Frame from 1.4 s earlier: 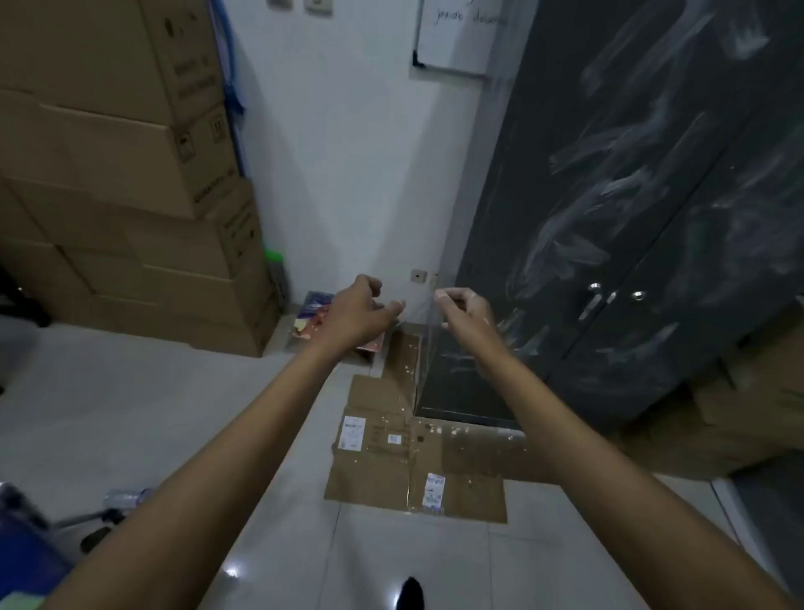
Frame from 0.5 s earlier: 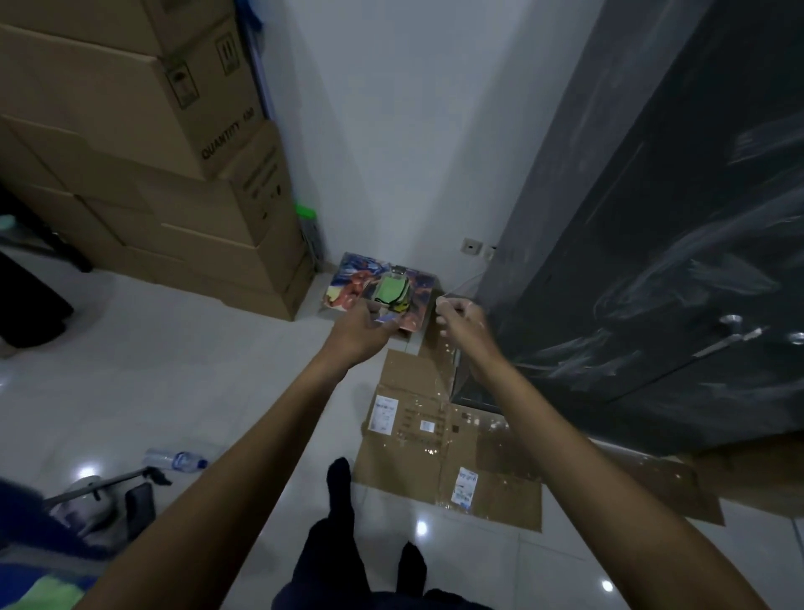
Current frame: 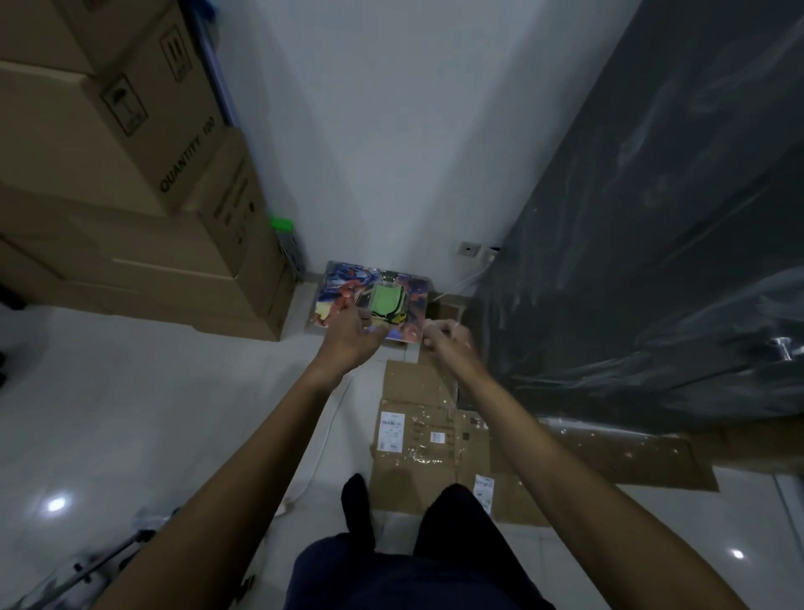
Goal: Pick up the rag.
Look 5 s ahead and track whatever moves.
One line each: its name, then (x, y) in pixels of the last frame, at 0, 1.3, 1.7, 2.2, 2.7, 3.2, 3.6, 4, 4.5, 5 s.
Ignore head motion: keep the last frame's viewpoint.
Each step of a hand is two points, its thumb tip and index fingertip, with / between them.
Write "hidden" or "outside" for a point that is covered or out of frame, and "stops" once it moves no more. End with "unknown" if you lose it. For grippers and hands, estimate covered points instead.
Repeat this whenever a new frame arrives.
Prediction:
green rag with black trim: (387, 301) (387, 301) (387, 301) (387, 301) (385, 297) (384, 297) (390, 296) (387, 296) (389, 276) (400, 252)
left hand: (389, 321)/(373, 315) (380, 265)/(372, 270) (376, 294)/(371, 295) (375, 309)/(371, 307) (381, 311)/(371, 305) (379, 311)/(371, 306) (383, 282)/(376, 295) (381, 288)/(382, 286) (385, 270)/(383, 267) (394, 247)/(396, 233)
right hand: (427, 323)/(424, 329) (404, 272)/(404, 280) (396, 295)/(398, 292) (398, 296)/(403, 300) (395, 299)/(404, 297) (390, 293)/(397, 295) (399, 295)/(394, 294) (397, 293)/(396, 293) (402, 276)/(403, 273) (410, 252)/(412, 245)

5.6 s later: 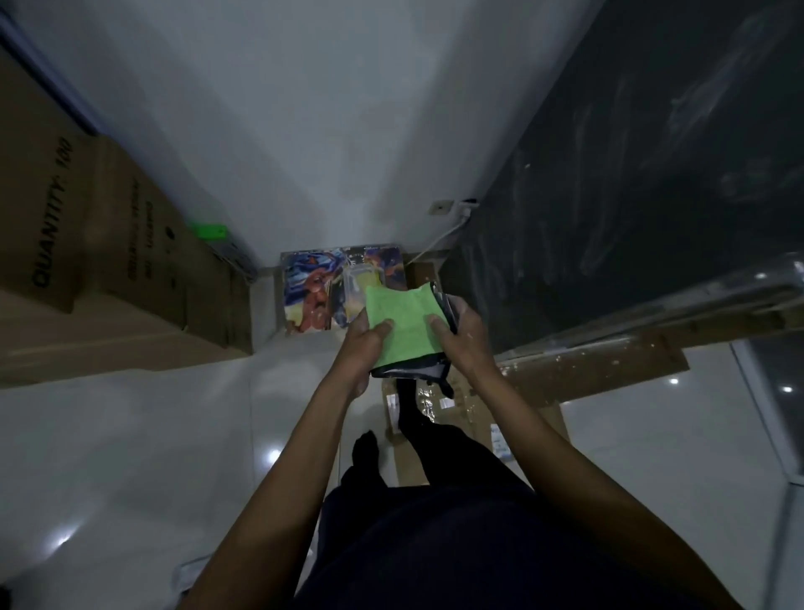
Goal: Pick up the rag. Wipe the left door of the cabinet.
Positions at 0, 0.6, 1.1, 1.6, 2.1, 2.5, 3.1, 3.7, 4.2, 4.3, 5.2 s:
green rag with black trim: (408, 327) (512, 352) (642, 381) (780, 393) outside hidden hidden hidden hidden hidden hidden
left hand: (388, 320)/(391, 306) (493, 341)/(501, 326) (624, 375)/(618, 353) (763, 390)/(778, 370) outside unknown
right hand: (432, 318)/(436, 301) (508, 361)/(513, 342) (642, 388)/(640, 360) (768, 406)/(790, 356) outside unknown

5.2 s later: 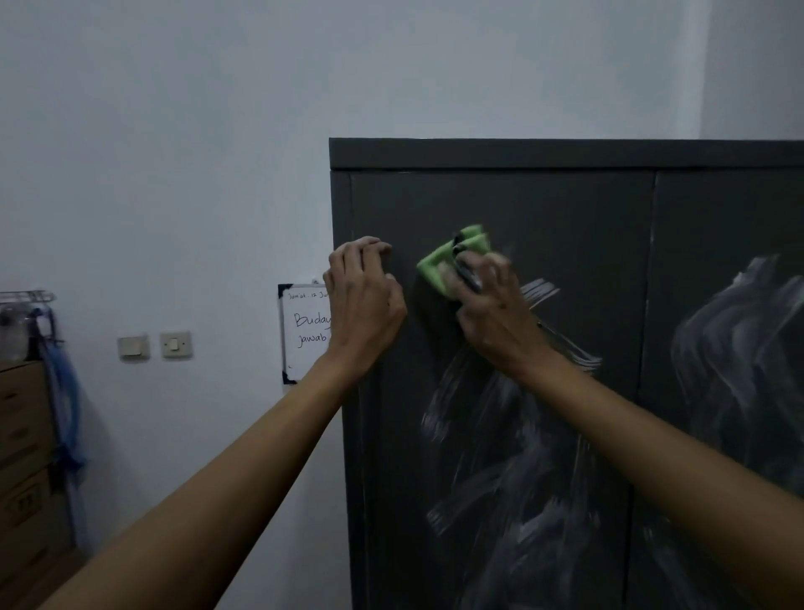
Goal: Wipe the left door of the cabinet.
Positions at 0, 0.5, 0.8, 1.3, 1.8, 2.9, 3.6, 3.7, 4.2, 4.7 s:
green rag with black trim: (455, 260) (503, 183) (462, 231) (562, 218) (520, 266) (539, 275) (528, 228) (516, 229) (542, 237) (407, 247)
left hand: (386, 281)/(384, 253) (388, 273)/(387, 243) (405, 273)/(402, 242) (432, 288)/(429, 257) (439, 272)/(434, 247) (451, 282)/(448, 264) (407, 277)/(403, 262) (409, 273)/(404, 256) (403, 281)/(394, 255) (365, 267)/(347, 231)
right hand: (469, 304)/(450, 266) (496, 224)/(493, 179) (477, 275)/(457, 238) (548, 256)/(549, 213) (527, 266)/(527, 236) (550, 258)/(555, 244) (491, 241)/(528, 196) (482, 247)/(509, 196) (511, 252)/(541, 201) (379, 281)/(384, 227)

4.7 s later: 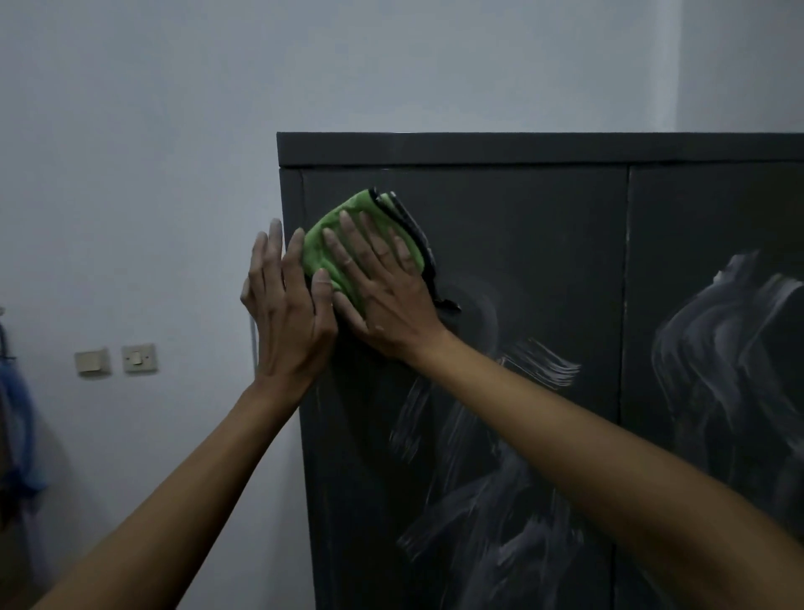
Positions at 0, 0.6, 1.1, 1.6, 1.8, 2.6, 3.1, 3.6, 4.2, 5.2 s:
green rag with black trim: (367, 250) (573, 236) (428, 265) (446, 237) (395, 271) (360, 291) (464, 331) (589, 322) (368, 355) (509, 379)
left hand: (315, 273)/(297, 233) (387, 275)/(367, 239) (348, 280)/(330, 247) (330, 294)/(306, 257) (305, 318)/(284, 282) (270, 354)/(251, 317) (328, 358)/(308, 319) (343, 362)/(324, 326) (318, 370)/(301, 333) (357, 374)/(342, 340)
right hand: (337, 287)/(341, 229) (545, 250)/(567, 201) (403, 307)/(399, 250) (416, 264)/(428, 208) (372, 311)/(370, 255) (338, 325)/(337, 271) (445, 361)/(443, 309) (542, 321)/(587, 296) (348, 399)/(339, 350) (472, 390)/(504, 353)

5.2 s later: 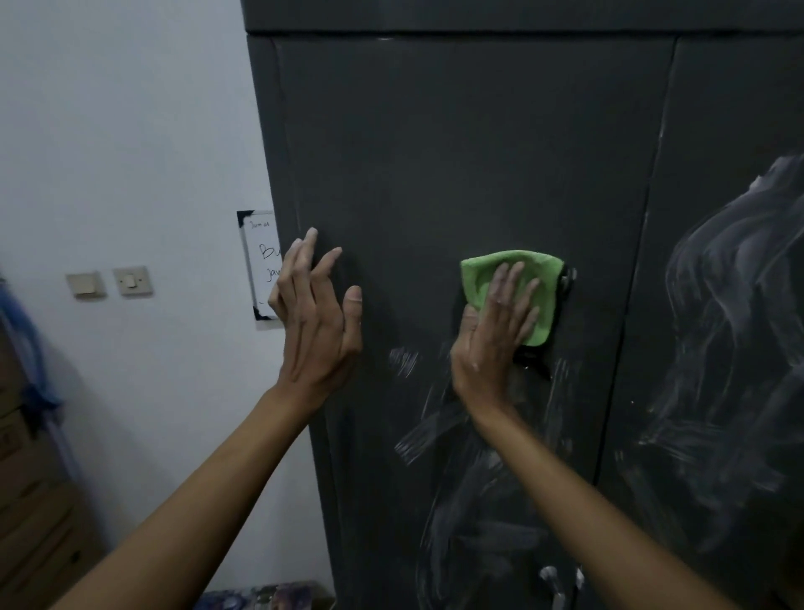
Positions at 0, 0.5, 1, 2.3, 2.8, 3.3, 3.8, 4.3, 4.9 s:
green rag with black trim: (514, 296) (385, 327) (533, 323) (446, 358) (565, 364) (372, 399) (352, 397) (363, 402) (506, 386)
left hand: (352, 287)/(335, 251) (321, 304)/(306, 267) (377, 306)/(363, 269) (356, 329)/(343, 297) (366, 355)/(346, 313) (325, 386)/(320, 363) (367, 428)/(364, 403) (396, 416)/(370, 377) (534, 410)/(535, 370)
right hand: (474, 307)/(510, 268) (365, 370)/(342, 325) (503, 342)/(525, 297) (421, 380)/(427, 335) (522, 365)/(561, 338) (338, 436)/(340, 385) (390, 406)/(377, 395) (515, 408)/(501, 405) (636, 399)/(614, 393)

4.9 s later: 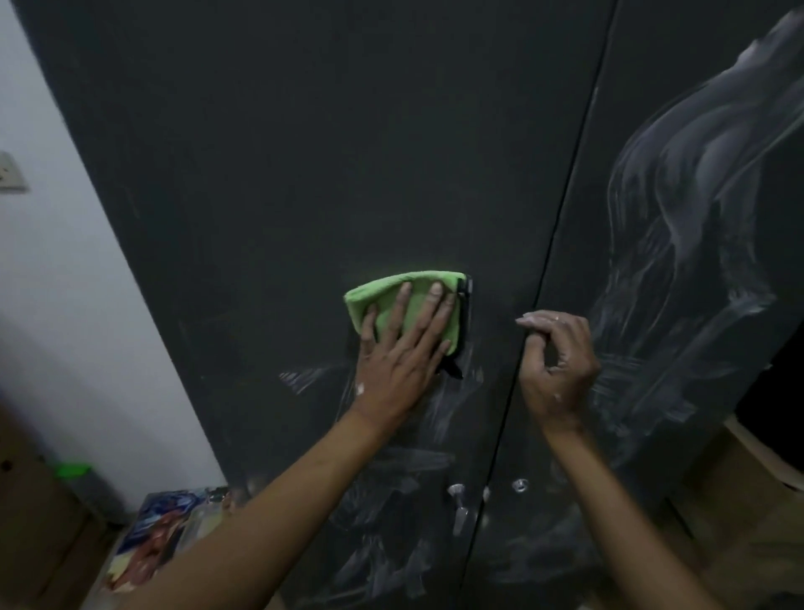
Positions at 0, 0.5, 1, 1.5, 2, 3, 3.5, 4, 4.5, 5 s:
green rag with black trim: (408, 312) (509, 235) (492, 333) (327, 348) (293, 335) (271, 395) (277, 313) (292, 398) (396, 384) (391, 372)
left hand: (440, 339)/(441, 294) (543, 265)/(540, 196) (503, 356)/(523, 319) (351, 366)/(346, 322) (334, 345)/(308, 305) (294, 411)/(293, 372) (320, 329)/(305, 285) (322, 413)/(320, 375) (422, 402)/(433, 366) (409, 392)/(420, 355)
right hand: (549, 331)/(527, 323) (609, 325)/(588, 313) (591, 362)/(570, 355) (526, 372)/(505, 371) (519, 352)/(522, 327) (467, 376)/(457, 367) (477, 393)/(467, 384) (463, 387)/(455, 379) (513, 398)/(504, 391) (531, 393)/(519, 384)

